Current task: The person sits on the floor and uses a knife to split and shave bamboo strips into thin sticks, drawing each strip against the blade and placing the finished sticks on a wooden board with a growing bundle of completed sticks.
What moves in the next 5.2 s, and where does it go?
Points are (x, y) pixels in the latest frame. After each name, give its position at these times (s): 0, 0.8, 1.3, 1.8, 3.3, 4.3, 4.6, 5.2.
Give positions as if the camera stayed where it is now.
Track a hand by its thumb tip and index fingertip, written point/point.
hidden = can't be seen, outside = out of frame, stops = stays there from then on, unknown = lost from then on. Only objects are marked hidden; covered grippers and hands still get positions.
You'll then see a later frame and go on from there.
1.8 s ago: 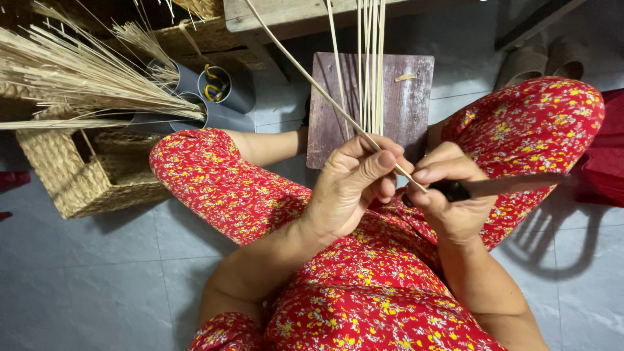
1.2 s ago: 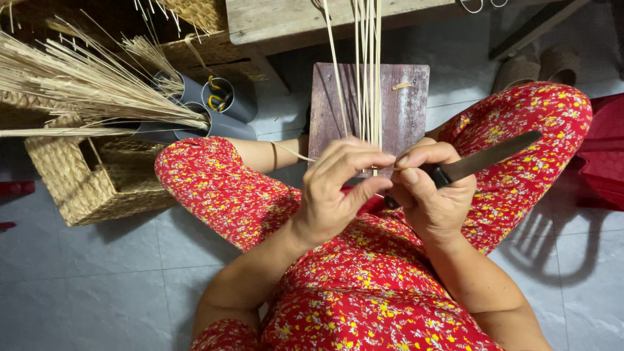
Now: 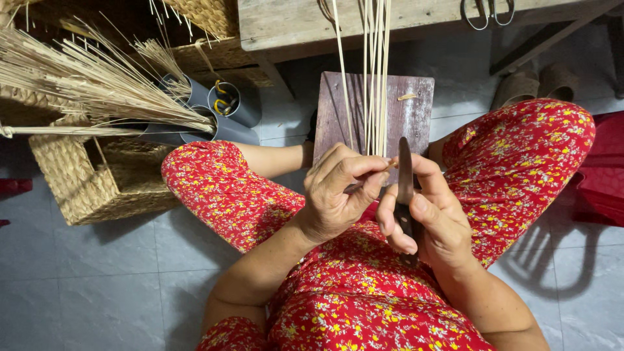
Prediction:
black-handled knife: (406, 195) (399, 192) (402, 185) (406, 175) (383, 178) (364, 175) (362, 176) (350, 178)
thin bamboo strip: (336, 171) (311, 186) (368, 169) (372, 162) (406, 125) (376, 95) (371, 82) (331, 73)
left hand: (384, 170)/(378, 160) (380, 168)/(377, 160) (381, 174)/(379, 169) (361, 170)/(369, 163) (383, 131)/(387, 117) (366, 118)/(365, 119) (366, 97)/(366, 100) (332, 52)/(340, 53)
right hand: (423, 196)/(400, 158) (412, 191)/(398, 157) (414, 183)/(400, 152) (420, 171)/(410, 151) (373, 141)/(367, 133) (353, 146)/(350, 145) (349, 149)/(348, 153) (344, 164)/(344, 171)

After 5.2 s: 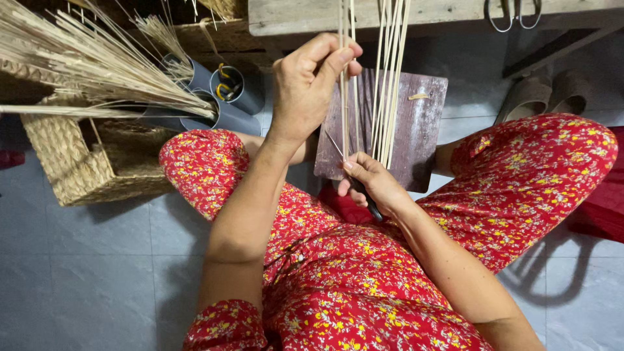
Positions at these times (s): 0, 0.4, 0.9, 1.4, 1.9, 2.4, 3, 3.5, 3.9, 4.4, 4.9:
black-handled knife: (353, 177) (367, 177) (393, 148) (422, 130) (448, 155) (368, 175) (470, 160) (513, 183) (444, 219) (432, 211) (428, 217)
thin bamboo strip: (342, 68) (304, 49) (338, 63) (325, 79) (304, 72) (267, 46) (272, 58) (309, 158) (309, 148) stops
thin bamboo strip: hidden hidden (363, 61) (428, 63) stops
left hand: (348, 48)/(355, 50) outside (339, 39)/(342, 26) (284, 31)/(288, 18) (284, 54)/(288, 45) (232, 8)/outside (156, 39)/(59, 17) (420, 181)/(433, 163) (402, 173)/(411, 165) (401, 183)/(403, 173) (402, 185)/(404, 173)
right hand: (348, 162)/(347, 169) (362, 152)/(349, 152) (375, 144)/(375, 147) (410, 122)/(415, 118) (413, 157)/(418, 145) (361, 185)/(366, 183) (452, 161)/(451, 154) (481, 182)/(455, 159) (458, 226)/(446, 169) (454, 214)/(412, 179) (450, 217)/(406, 183)

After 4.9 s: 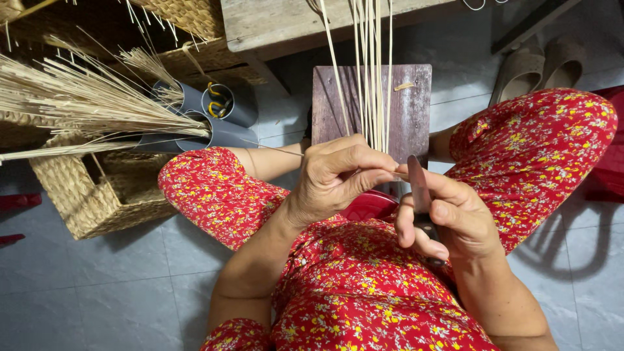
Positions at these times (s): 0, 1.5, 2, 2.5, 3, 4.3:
black-handled knife: (422, 205) (408, 207) (403, 204) (399, 201) (396, 200) (437, 272)
thin bamboo strip: (293, 152) (285, 155) (283, 159) (282, 161) (283, 163) (295, 174)
left hand: (390, 177)/(390, 165) (384, 181)/(380, 172) (377, 177)/(375, 171) (374, 175)/(373, 169) (374, 178)/(372, 172) (387, 249)/(394, 242)
right hand: (443, 203)/(398, 173) (426, 206)/(390, 182) (419, 200)/(396, 181) (413, 197)/(394, 185) (409, 194)/(396, 181) (456, 256)/(437, 254)

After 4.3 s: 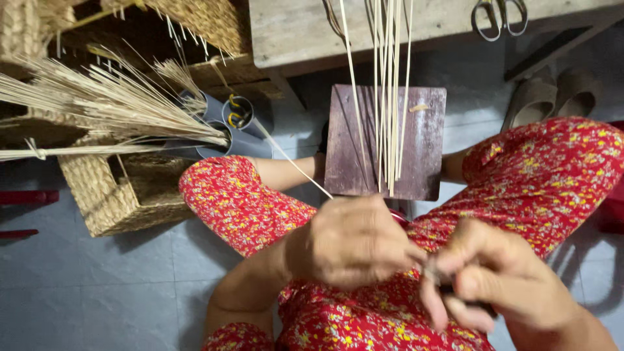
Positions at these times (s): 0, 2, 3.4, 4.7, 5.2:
black-handled knife: (450, 288) hidden (476, 190) (440, 160) (451, 148)
thin bamboo strip: (314, 182) (293, 233) (437, 171) (448, 132) (458, 118)
thin bamboo strip: hidden hidden (443, 264) (418, 261) (416, 262)
left hand: (402, 261)/(409, 254) (375, 330)/(380, 318) (368, 165)/(363, 161) (357, 140)/(370, 137) (362, 134)/(370, 130)
right hand: (470, 273)/(451, 270) (531, 303)/(503, 298) (488, 194)/(462, 165) (448, 153)/(421, 140) (455, 144)/(432, 123)

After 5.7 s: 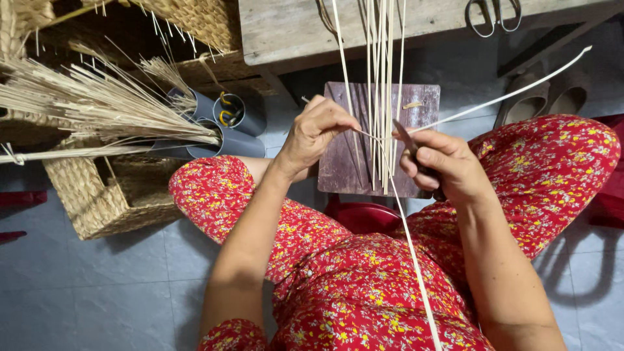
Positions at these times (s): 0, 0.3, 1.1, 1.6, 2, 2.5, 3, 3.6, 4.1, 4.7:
black-handled knife: (417, 158) (428, 141) (407, 150) (408, 152) (404, 146) (412, 136) (396, 141) (399, 140) (393, 144) (391, 148)
thin bamboo strip: (453, 117) (453, 103) (459, 99) (483, 95) (443, 95) (438, 92) (472, 91) (436, 99) (454, 76) (431, 86)
right hand: (423, 150)/(402, 134) (433, 132)/(417, 117) (411, 141)/(396, 124) (404, 141)/(390, 117) (405, 134)/(390, 118) (411, 125)/(397, 109) (395, 133)/(380, 112) (395, 125)/(380, 118) (389, 131)/(375, 117) (388, 135)/(372, 121)

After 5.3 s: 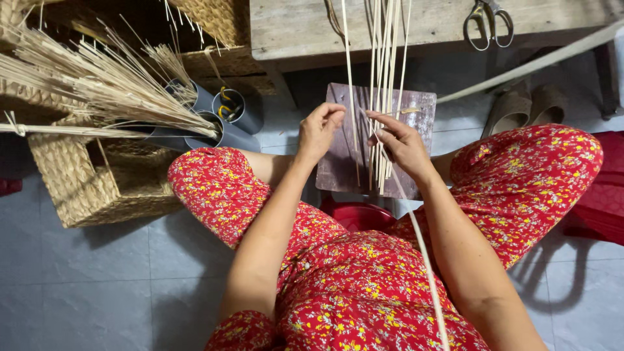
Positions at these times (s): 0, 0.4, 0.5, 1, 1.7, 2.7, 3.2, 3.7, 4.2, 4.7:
black-handled knife: (380, 138) (372, 112) (372, 112) (419, 101) hidden (450, 113) (443, 119) (419, 127) (413, 139) (397, 155)
thin bamboo strip: (507, 76) (453, 240) (379, 255) (349, 256) (344, 128) (441, 81) (441, 80) (411, 84) (404, 94) (326, 86)
thin bamboo strip: (424, 253) (331, 253) (336, 253) (335, 251) (339, 123) (325, 101) (314, 91) (326, 86) (330, 88) (331, 84)
left hand: (341, 113)/(345, 112) (376, 123)/(374, 138) (373, 127)/(376, 137) (356, 140)/(366, 145) (311, 46)/(326, 41) (329, 100)/(330, 102) (319, 85)/(317, 90) (336, 76)/(334, 78) (331, 90)/(322, 84) (340, 94)/(344, 82)
right hand: (377, 134)/(369, 115) (383, 131)/(375, 109) (383, 130)/(378, 105) (413, 105)/(418, 86) (354, 151)/(347, 151) (431, 113)/(426, 115) (426, 113)/(424, 110) (403, 124)/(401, 117) (398, 125)/(394, 123) (376, 156)/(376, 160)

